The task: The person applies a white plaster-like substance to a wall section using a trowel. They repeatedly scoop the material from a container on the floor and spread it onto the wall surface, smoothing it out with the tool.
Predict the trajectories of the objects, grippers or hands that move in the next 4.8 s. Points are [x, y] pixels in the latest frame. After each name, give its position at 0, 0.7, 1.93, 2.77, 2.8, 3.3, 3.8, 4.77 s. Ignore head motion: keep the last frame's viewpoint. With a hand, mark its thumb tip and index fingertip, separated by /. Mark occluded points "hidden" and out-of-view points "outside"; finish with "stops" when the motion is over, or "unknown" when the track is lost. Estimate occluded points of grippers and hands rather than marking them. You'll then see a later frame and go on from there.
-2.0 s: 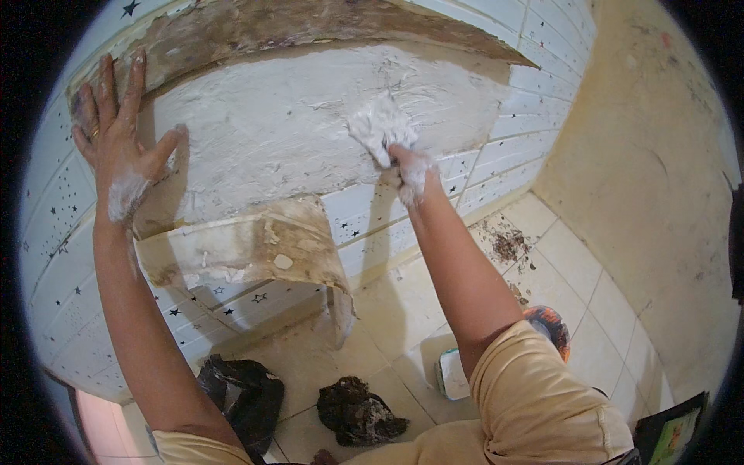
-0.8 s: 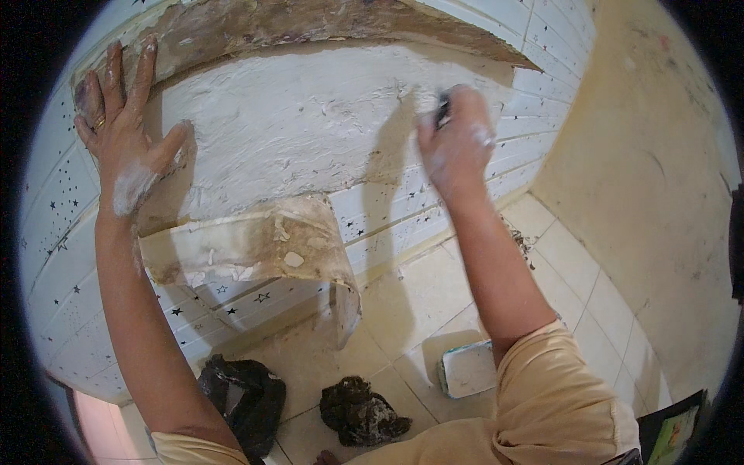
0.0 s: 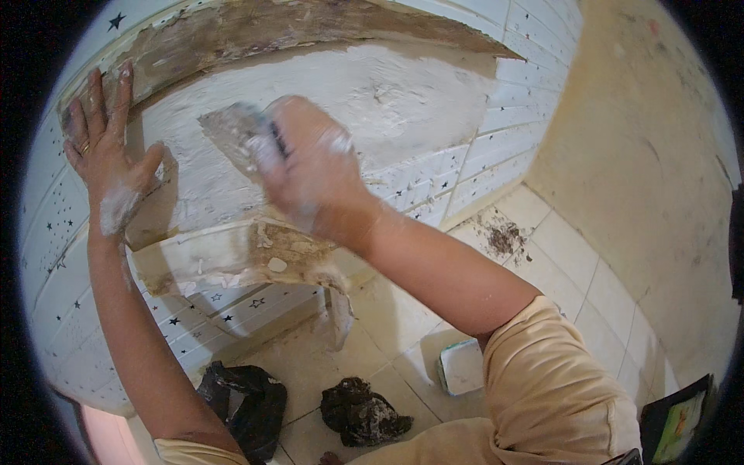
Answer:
metal putty knife: [242, 135] [436, 102] [492, 120] [441, 66] [433, 66] [418, 53] [424, 46] [340, 61]
left hand: [146, 141]/[134, 71] [151, 135]/[136, 68] [145, 137]/[136, 64] [136, 149]/[138, 60] [139, 151]/[138, 64] [149, 149]/[132, 64] [145, 149]/[136, 60] [144, 156]/[138, 63]
right hand: [267, 144]/[277, 129] [427, 120]/[441, 116] [489, 132]/[498, 136] [437, 79]/[446, 73] [430, 83]/[439, 76] [428, 71]/[429, 64] [428, 64]/[430, 56] [354, 70]/[356, 69]

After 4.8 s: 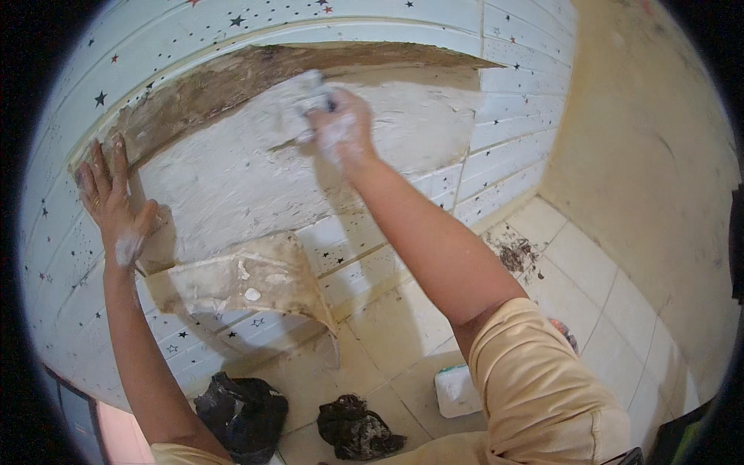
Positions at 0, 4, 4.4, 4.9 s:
metal putty knife: [300, 105] [412, 274] [404, 177] [301, 170]
left hand: [148, 203]/[127, 136] [143, 187]/[122, 141] [151, 197]/[123, 140] [153, 194]/[125, 141]
right hand: [314, 111]/[317, 109] [428, 282]/[416, 264] [411, 192]/[413, 167] [301, 192]/[321, 160]

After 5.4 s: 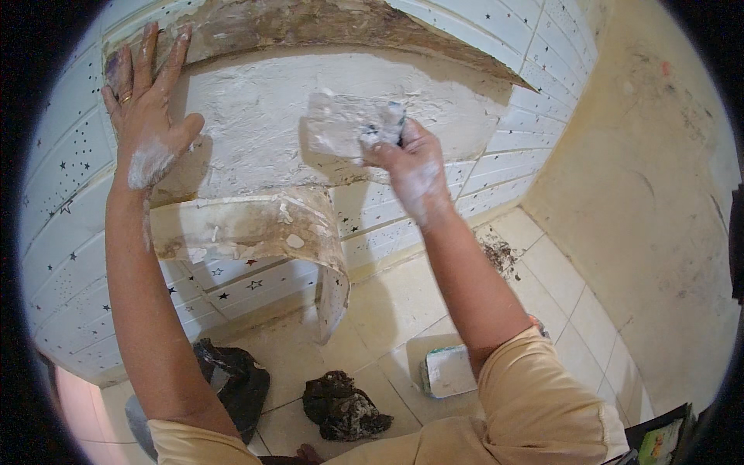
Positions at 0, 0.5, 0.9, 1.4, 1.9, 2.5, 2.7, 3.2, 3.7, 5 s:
metal putty knife: [352, 126] [445, 110] [491, 124] [330, 134] [464, 113] [399, 160] [439, 150] [485, 120] [386, 167] [384, 111]
left hand: [182, 115]/[194, 31] [185, 112]/[198, 30] [188, 107]/[191, 28] [184, 112]/[197, 32] [188, 111]/[191, 33] [179, 111]/[197, 34] [177, 109]/[195, 33] [173, 108]/[187, 33] [187, 109]/[195, 33] [196, 108]/[197, 29]
right hand: [372, 146]/[370, 121] [464, 111]/[459, 105] [480, 131]/[486, 128] [334, 166]/[339, 128] [472, 127]/[474, 117] [412, 193]/[406, 167] [451, 170]/[449, 148] [478, 135]/[486, 125] [393, 192]/[395, 182] [397, 123]/[405, 119]

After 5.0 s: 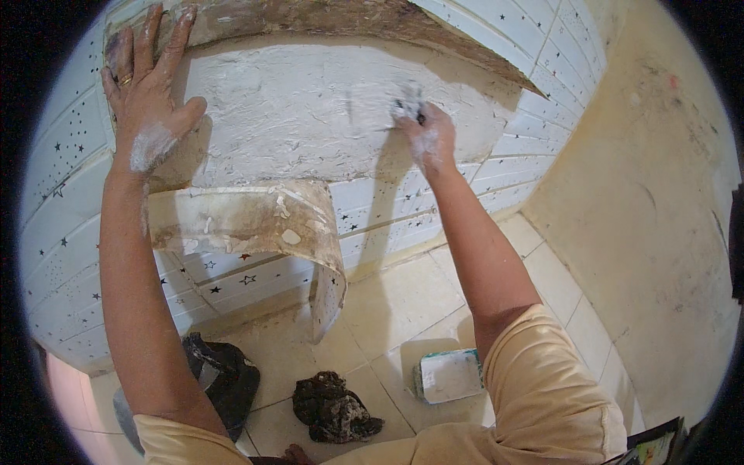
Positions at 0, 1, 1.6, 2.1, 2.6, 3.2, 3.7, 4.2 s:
metal putty knife: [387, 107] [446, 137] [452, 101] [402, 119] [377, 186] [380, 209] [458, 275] [511, 309]
left hand: [192, 92]/[199, 8] [181, 97]/[197, 13] [178, 97]/[197, 11] [175, 93]/[193, 12] [175, 93]/[193, 14] [179, 88]/[197, 13] unknown
right hand: [400, 120]/[409, 117] [441, 158]/[452, 154] [444, 126]/[452, 118] [409, 147]/[414, 140] [398, 200]/[402, 192] [400, 223]/[398, 214] [477, 285]/[470, 275] [531, 314]/[519, 303]

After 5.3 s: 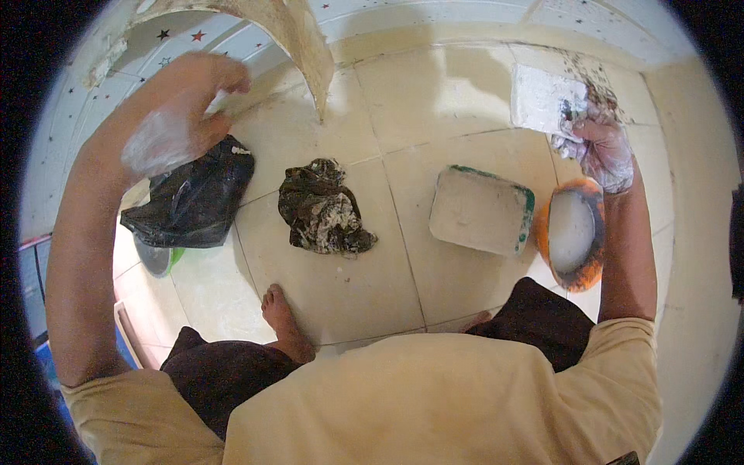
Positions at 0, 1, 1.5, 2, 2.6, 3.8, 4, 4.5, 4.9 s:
metal putty knife: [549, 102] [134, 156] [147, 175] [168, 177] [191, 179] hidden hidden [222, 187] [222, 178]
black plastic bag of plaster powder: [195, 200] [174, 197] [171, 211] [178, 207] [173, 199] [180, 202] [185, 200] [176, 203] [178, 199]
left hand: [209, 121]/[234, 90] [140, 199]/[151, 214] [142, 227]/[151, 217] [150, 214]/[160, 204] [150, 222]/[151, 197] [157, 235]/[158, 213] [165, 233]/[167, 208] [152, 235]/[150, 207] [156, 232]/[151, 207]
right hand: [572, 131]/[559, 108] [132, 157]/[134, 129] [149, 164]/[144, 153] [203, 173]/[202, 165] [194, 189]/[194, 189] [242, 180]/[247, 172] [248, 174]/[252, 173] [223, 187]/[221, 186] [229, 171]/[229, 168]

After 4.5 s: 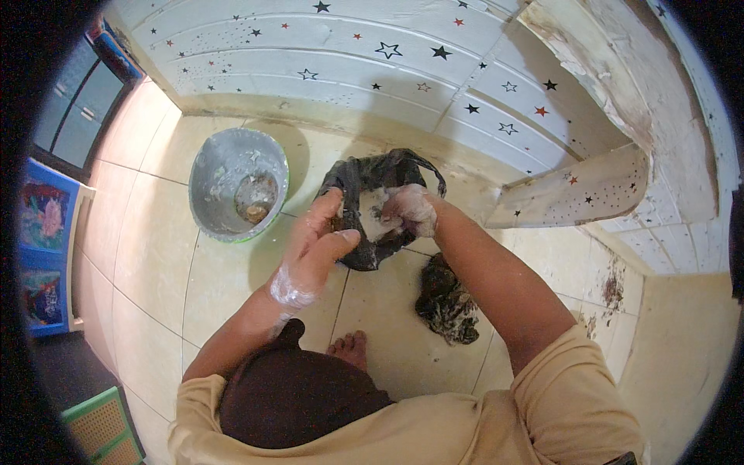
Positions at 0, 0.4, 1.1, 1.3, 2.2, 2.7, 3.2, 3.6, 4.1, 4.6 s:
metal putty knife: [378, 213] [384, 203] [384, 199] [383, 196] [377, 199] [373, 198] [381, 198] [442, 229] [558, 326] [559, 349]
black plastic bag of plaster powder: [374, 209] [377, 205] [361, 205] [357, 205] [354, 205] [349, 202] [347, 201] [357, 201] [441, 221] [441, 221]
left hand: [354, 237]/[368, 193] [348, 231]/[358, 189] [337, 217]/[335, 179] [332, 213]/[329, 182] [323, 204]/[318, 190] [326, 210]/[317, 183] [295, 186]/[298, 180] [275, 177]/[279, 202] [381, 190]/[376, 187] [522, 292]/[526, 274]
right hand: [380, 214]/[375, 209] [401, 205]/[399, 200] [404, 202]/[398, 194] [406, 201]/[400, 191] [398, 203]/[398, 196] [394, 202]/[393, 194] [407, 201]/[403, 192] [474, 232]/[452, 210] [578, 329]/[567, 314] [566, 354]/[563, 343]

